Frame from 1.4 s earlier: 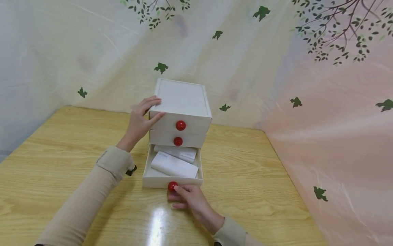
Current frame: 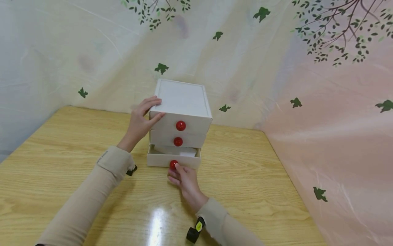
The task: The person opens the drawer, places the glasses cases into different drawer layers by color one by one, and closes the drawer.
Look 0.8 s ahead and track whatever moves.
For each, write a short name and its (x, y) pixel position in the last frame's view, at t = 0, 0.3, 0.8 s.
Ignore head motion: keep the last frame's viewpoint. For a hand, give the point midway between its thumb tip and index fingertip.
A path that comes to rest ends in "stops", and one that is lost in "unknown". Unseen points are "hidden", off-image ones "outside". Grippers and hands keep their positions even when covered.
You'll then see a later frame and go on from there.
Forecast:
white drawer with red knob: (174, 158) (174, 154) (175, 150)
right hand: (175, 165) (175, 161) (176, 156)

